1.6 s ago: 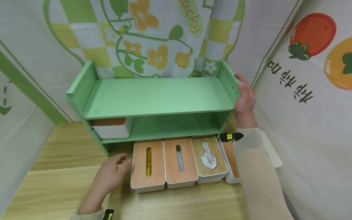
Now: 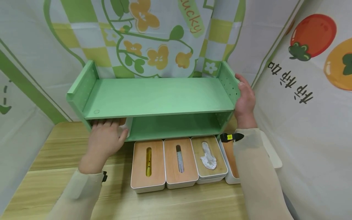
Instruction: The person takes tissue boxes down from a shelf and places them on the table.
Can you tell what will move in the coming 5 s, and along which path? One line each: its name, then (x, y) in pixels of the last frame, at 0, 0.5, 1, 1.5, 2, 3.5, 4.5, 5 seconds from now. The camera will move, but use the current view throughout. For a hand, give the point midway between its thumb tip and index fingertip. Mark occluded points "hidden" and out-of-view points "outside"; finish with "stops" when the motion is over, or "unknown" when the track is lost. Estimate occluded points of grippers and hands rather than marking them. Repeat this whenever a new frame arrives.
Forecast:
white tissue box with wooden lid: (117, 122) (116, 123) (116, 124) (117, 125) (117, 127) (118, 130) (117, 131) (116, 133)
left hand: (119, 129) (119, 128) (123, 130) (126, 129) (126, 132) (125, 132) (98, 137) (97, 134)

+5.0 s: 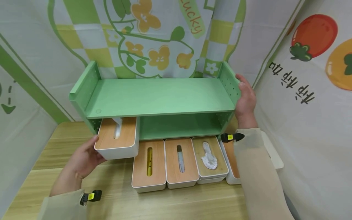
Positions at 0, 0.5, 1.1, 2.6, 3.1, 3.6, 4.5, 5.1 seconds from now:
white tissue box with wooden lid: (118, 133) (118, 134) (117, 135) (108, 154) (107, 163) (106, 171) (109, 176) (110, 174)
left hand: (99, 133) (100, 133) (100, 134) (89, 157) unknown

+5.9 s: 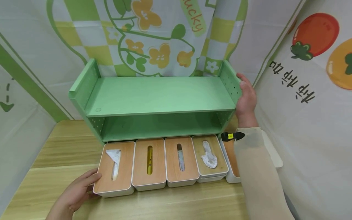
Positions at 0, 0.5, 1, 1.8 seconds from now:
left hand: (99, 169) (98, 168) (98, 169) (92, 173)
right hand: (234, 78) (234, 78) (235, 78) (230, 155)

